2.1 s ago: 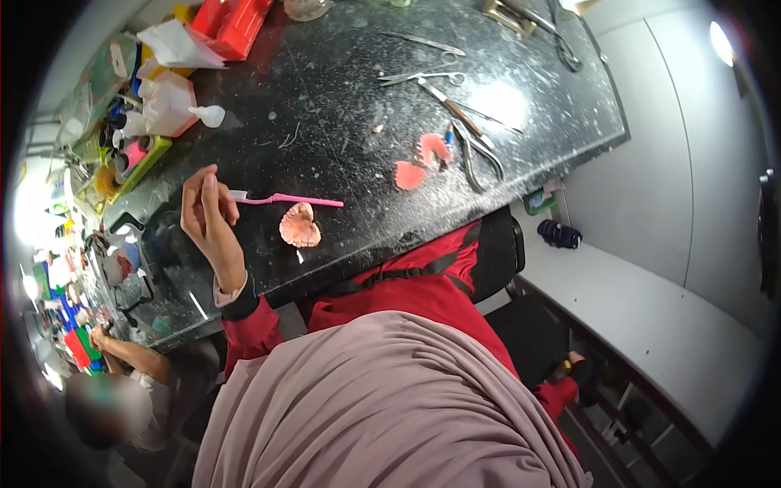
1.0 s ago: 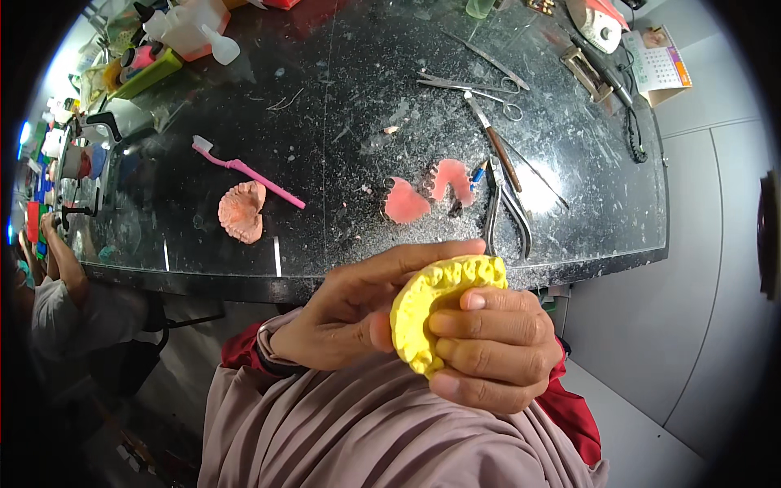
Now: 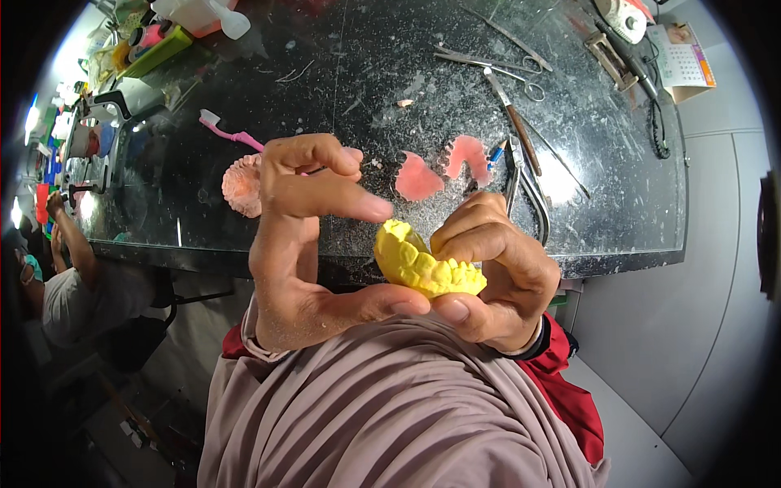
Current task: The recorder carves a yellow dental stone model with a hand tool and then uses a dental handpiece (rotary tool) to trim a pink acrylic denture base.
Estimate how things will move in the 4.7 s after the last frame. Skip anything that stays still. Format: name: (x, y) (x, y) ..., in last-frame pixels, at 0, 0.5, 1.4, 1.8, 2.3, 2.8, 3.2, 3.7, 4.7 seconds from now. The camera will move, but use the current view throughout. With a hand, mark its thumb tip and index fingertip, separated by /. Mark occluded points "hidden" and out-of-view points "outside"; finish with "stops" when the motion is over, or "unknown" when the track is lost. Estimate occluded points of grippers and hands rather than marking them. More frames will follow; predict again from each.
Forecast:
yellow dental stone model: (425, 266) (364, 206) (306, 195) (316, 187) (381, 198) (375, 215) (389, 230) (396, 240) (391, 212)
flat steel scalpel: (510, 38) (510, 38) (495, 20) (554, 38) (605, 177) (502, 275) (475, 276) (478, 275) (506, 238)
left hand: (424, 317)/(375, 196) (391, 254)/(345, 193) (351, 208)/(345, 142) (347, 213)/(336, 136) (394, 244)/(392, 150) (411, 259)/(402, 184) (389, 278)/(405, 200) (406, 295)/(416, 217) (416, 258)/(399, 163)
right hand: (426, 307)/(441, 259) (540, 186)/(557, 151) (500, 19)/(504, 17) outside (649, 219)/(666, 172) (475, 327)/(441, 257) (443, 317)/(432, 268) (460, 305)/(444, 273) (530, 284)/(492, 227)

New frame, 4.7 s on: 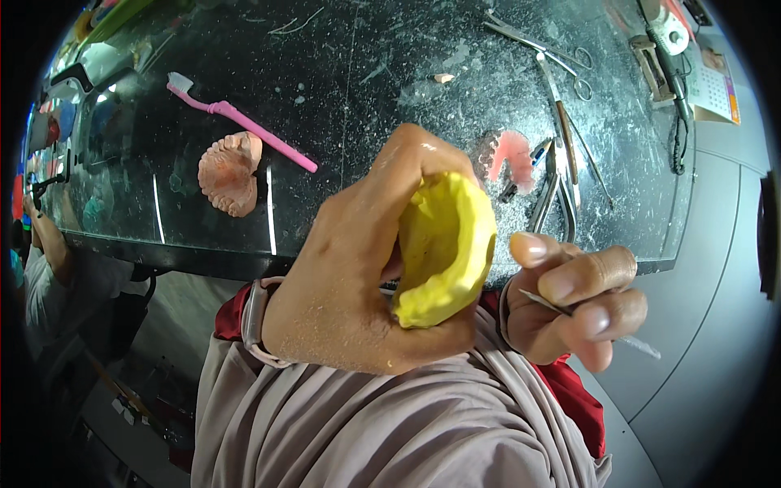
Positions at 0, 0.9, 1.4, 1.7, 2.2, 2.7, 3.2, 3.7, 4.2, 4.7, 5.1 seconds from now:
yellow dental stone model: (445, 250) (445, 267) (441, 270) (441, 268) (425, 235) (433, 246) (435, 259) (432, 280) (436, 277) (438, 286) (442, 290)
flat steel scalpel: (588, 323) (503, 363) (535, 342) (526, 343) (582, 309) (577, 257) (601, 266) (554, 350) (514, 366) (535, 369) (538, 353)
left hand: (470, 306)/(461, 186) (471, 314)/(476, 190) (491, 347)/(467, 211) (493, 343)/(470, 214) (464, 262)/(451, 177) (428, 280)/(449, 191) (480, 311)/(479, 156) (482, 300)/(469, 203) (473, 307)/(464, 195) (484, 318)/(470, 202) (475, 316)/(476, 220)
right hand: (597, 367)/(589, 325) (480, 379)/(480, 358) (483, 352)/(507, 331) (475, 346)/(495, 338) (528, 344)/(538, 311) (540, 317)/(551, 313) (593, 315)/(596, 261) (513, 386)/(519, 355) (470, 349)/(482, 361) (493, 404)/(503, 372) (480, 360)/(509, 363)

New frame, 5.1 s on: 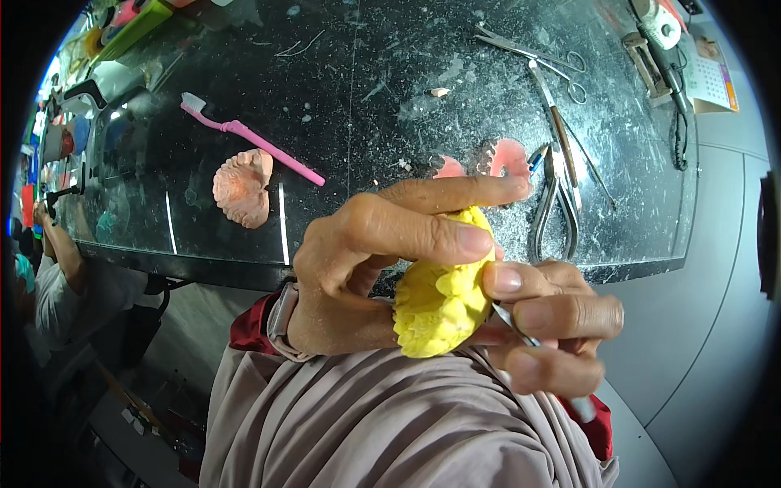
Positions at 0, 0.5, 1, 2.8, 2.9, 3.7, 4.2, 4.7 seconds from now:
yellow dental stone model: (442, 290) (440, 297) (442, 312) (438, 293) (439, 283) (427, 249) (407, 219) (414, 230)
flat steel scalpel: (539, 351) (530, 361) (549, 370) (547, 347) (579, 317) (553, 265) (553, 256) (568, 259)
left hand: (477, 318)/(469, 220) (479, 317)/(470, 240) (472, 323)/(469, 254) (473, 306)/(460, 227) (468, 304)/(458, 221) (492, 277)/(468, 206) (456, 268)/(404, 147) (469, 326)/(419, 143)
right hand: (482, 360)/(510, 361) (488, 391)/(504, 367) (508, 410)/(513, 391) (518, 384)/(518, 354) (547, 372)/(540, 350) (485, 318)/(506, 260) (490, 277)/(508, 257) (566, 311)/(574, 239)

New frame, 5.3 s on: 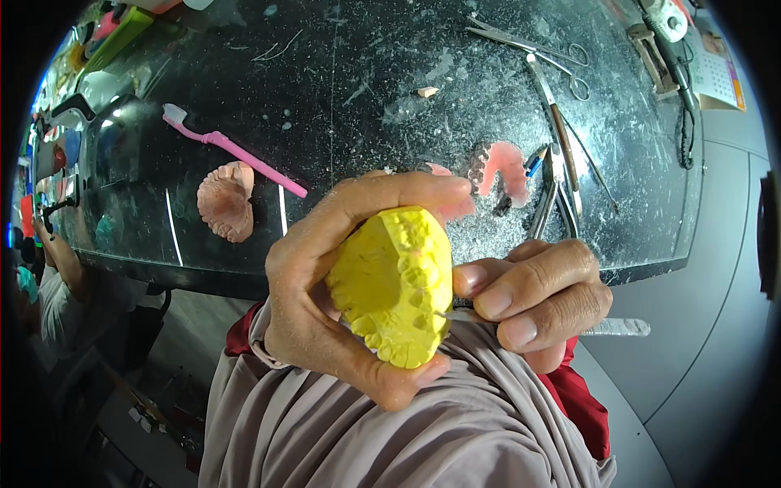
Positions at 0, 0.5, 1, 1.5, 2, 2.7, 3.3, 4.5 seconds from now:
yellow dental stone model: (393, 285) (400, 301) (402, 330) (395, 325) (399, 302) (399, 296) (402, 299) (407, 300)
flat steel scalpel: (547, 322) (565, 309) (543, 339) (538, 312) (558, 291) (542, 247) (558, 258) (536, 234)
left hand: (433, 412)/(432, 182) (438, 374)/(438, 177) (445, 403)/(471, 213) (445, 387)/(454, 203) (466, 371)/(421, 179) (455, 352)/(439, 196) (457, 337)/(433, 191) (458, 348)/(452, 207)
right hand: (571, 362)/(511, 332) (564, 350)/(534, 320) (515, 376)/(508, 372) (562, 340)/(536, 324) (599, 304)/(537, 275) (567, 236)/(504, 244) (584, 254)/(533, 233) (553, 237)/(505, 229)

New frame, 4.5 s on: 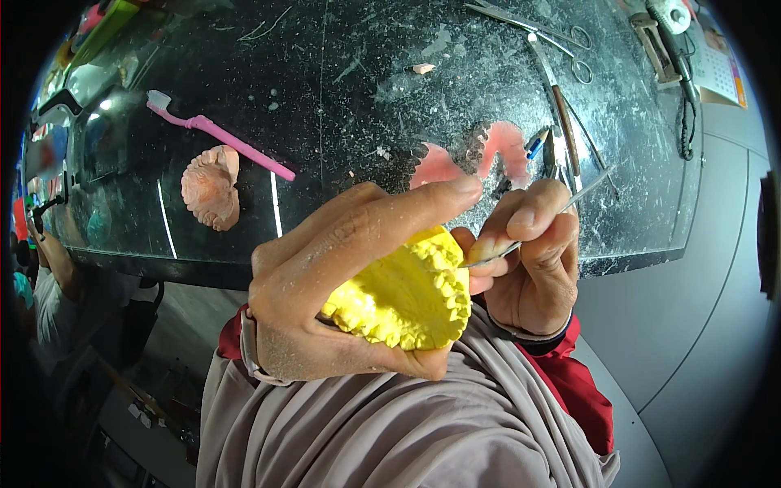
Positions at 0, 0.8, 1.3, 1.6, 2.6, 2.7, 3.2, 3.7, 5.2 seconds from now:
yellow dental stone model: (403, 290) (399, 279) (402, 292) (393, 289) (404, 308) (400, 297) (395, 304) (397, 277) (434, 298)
flat steel scalpel: (543, 220) (583, 295) (553, 341) (560, 344) (570, 324) (572, 329) (567, 335) (559, 351) (516, 361)
left hand: (457, 340)/(453, 188) (464, 363)/(459, 186) (457, 380)/(455, 164) (441, 381)/(446, 170) (457, 396)/(455, 197) (448, 398)/(445, 199) (437, 391)/(423, 181) (451, 393)/(443, 150) (412, 430)/(505, 216)
right hand: (560, 223)/(509, 213) (599, 305)/(581, 301) (552, 376)/(525, 368) (548, 381)/(526, 366) (558, 386)/(552, 369) (574, 376)/(560, 361) (560, 365)/(548, 355) (567, 388)/(543, 375) (489, 392)/(494, 404)

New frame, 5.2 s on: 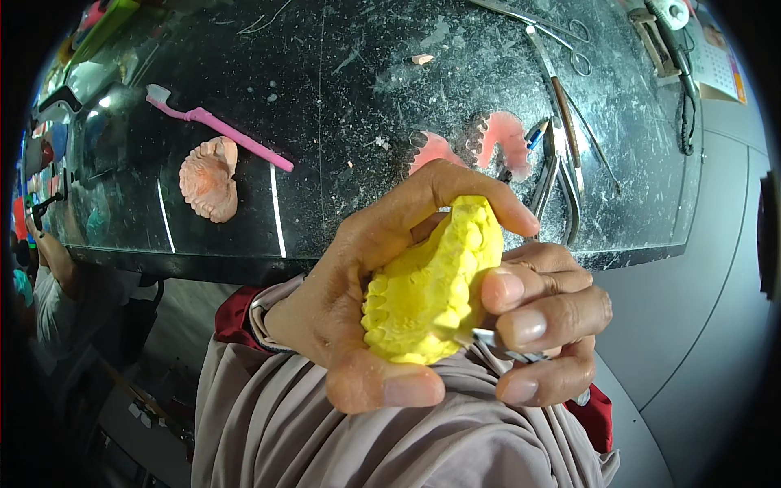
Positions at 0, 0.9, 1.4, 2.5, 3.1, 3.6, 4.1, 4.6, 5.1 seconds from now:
yellow dental stone model: (432, 283) (408, 268) (386, 264) (370, 250) (376, 239) (371, 254) (407, 267) (426, 245) (417, 256)
flat steel scalpel: (519, 351) (525, 368) (565, 337) (562, 353) (542, 367) (563, 344) (527, 342) (573, 345) (562, 338)
left hand: (411, 423)/(504, 200) (465, 364)/(429, 159) (469, 436)/(455, 171) (426, 412)/(343, 165) (466, 366)/(371, 105) (452, 356)/(329, 113) (472, 389)/(389, 144) (447, 382)/(439, 127) (439, 395)/(424, 142)
right hand: (491, 385)/(497, 396) (488, 411)/(489, 394) (587, 378)/(547, 355) (530, 395)/(529, 355) (525, 388)/(525, 353) (572, 386)/(553, 366) (495, 382)/(505, 360) (545, 383)/(557, 365) (553, 386)/(536, 356)

